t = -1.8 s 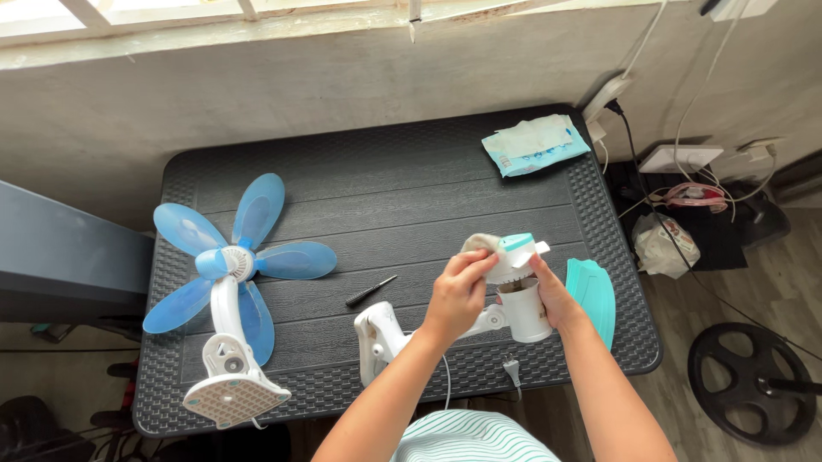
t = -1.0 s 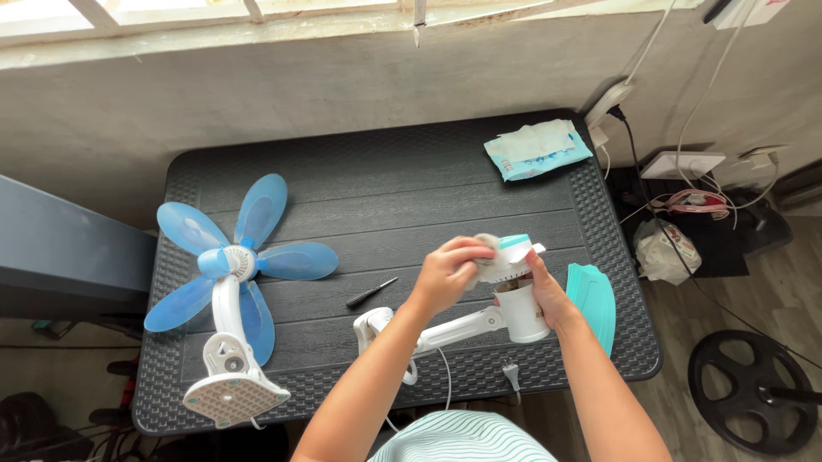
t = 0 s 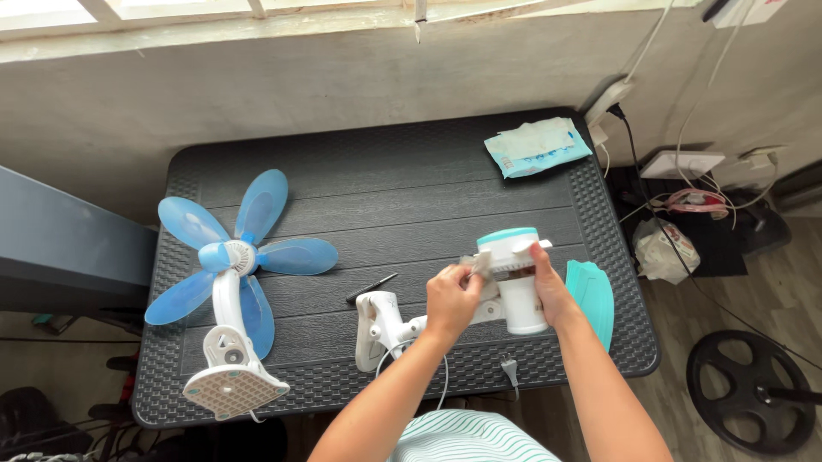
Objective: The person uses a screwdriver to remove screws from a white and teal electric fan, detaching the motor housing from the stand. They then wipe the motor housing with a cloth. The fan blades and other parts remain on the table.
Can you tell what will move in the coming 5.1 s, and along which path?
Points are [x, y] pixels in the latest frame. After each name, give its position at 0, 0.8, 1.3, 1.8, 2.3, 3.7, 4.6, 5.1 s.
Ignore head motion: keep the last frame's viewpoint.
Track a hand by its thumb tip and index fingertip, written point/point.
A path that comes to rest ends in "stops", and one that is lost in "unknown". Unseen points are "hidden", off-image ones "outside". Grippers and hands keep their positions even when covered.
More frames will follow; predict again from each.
white and teal clip fan body: [503, 303] [500, 306] [500, 303] [502, 303] [498, 302] [484, 305] [499, 251] [506, 236]
crumpled white wiping cloth: [477, 268] [474, 259] [488, 225] [486, 241] [489, 235] [447, 259] [388, 289] [419, 305]
left hand: [478, 276]/[475, 273] [486, 260]/[478, 252] [497, 259]/[502, 239] [488, 262]/[493, 246] [479, 252]/[494, 240] [451, 257]/[454, 252] [411, 302]/[394, 285] [441, 313]/[427, 300]
right hand: [536, 246]/[509, 256] [543, 251]/[498, 260] [525, 254]/[497, 261] [515, 255]/[496, 259] [514, 251]/[493, 260] [513, 300]/[505, 246] [578, 196]/[543, 215] [528, 221]/[512, 230]

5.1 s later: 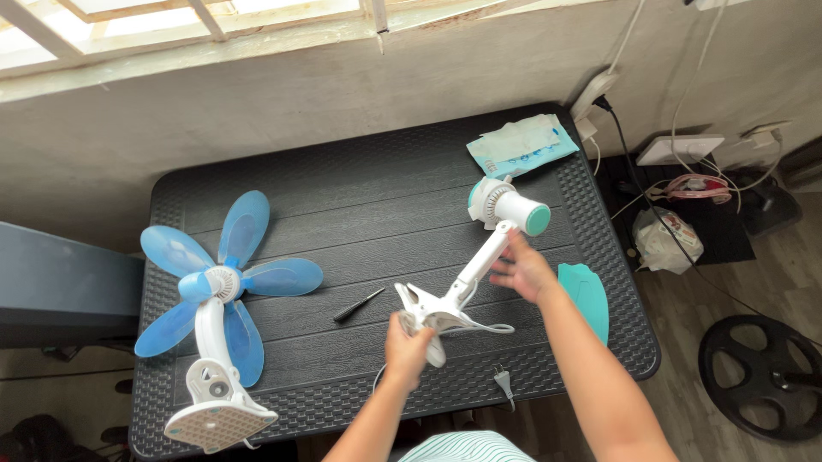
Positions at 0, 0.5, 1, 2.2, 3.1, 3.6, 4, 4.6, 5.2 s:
white and teal clip fan body: [488, 253] [531, 259] [594, 247] [589, 314] stops
crumpled white wiping cloth: [410, 322] [457, 342] [519, 323] [367, 348] [274, 340] [270, 331] [274, 332] [280, 328] [285, 325]
white clip fan with blue blades: [218, 291] [218, 291] [218, 291] [218, 291] [270, 275] [262, 255] [274, 252] [322, 229] [374, 227]
blue fan blade: [245, 341] [245, 341] [245, 341] [245, 341] [272, 314] [261, 306] [280, 304] [300, 292] [278, 309]
stack of teal fan blades: [586, 302] [595, 305] [614, 306] [599, 334] stops
left hand: [432, 330]/[418, 316] [479, 343]/[461, 332] [546, 321]/[518, 312] [362, 328]/[362, 325] [281, 339]/[288, 328] [275, 332]/[282, 321] [291, 334]/[292, 329] [334, 332]/[318, 298] [307, 348]/[278, 303]
right hand: [517, 229]/[503, 237] [557, 320]/[628, 300] [572, 334]/[643, 291] [506, 310]/[508, 290] [302, 287]/[320, 285] [306, 286]/[317, 268] [325, 282]/[334, 271] [359, 266]/[372, 251] [392, 256]/[415, 242]

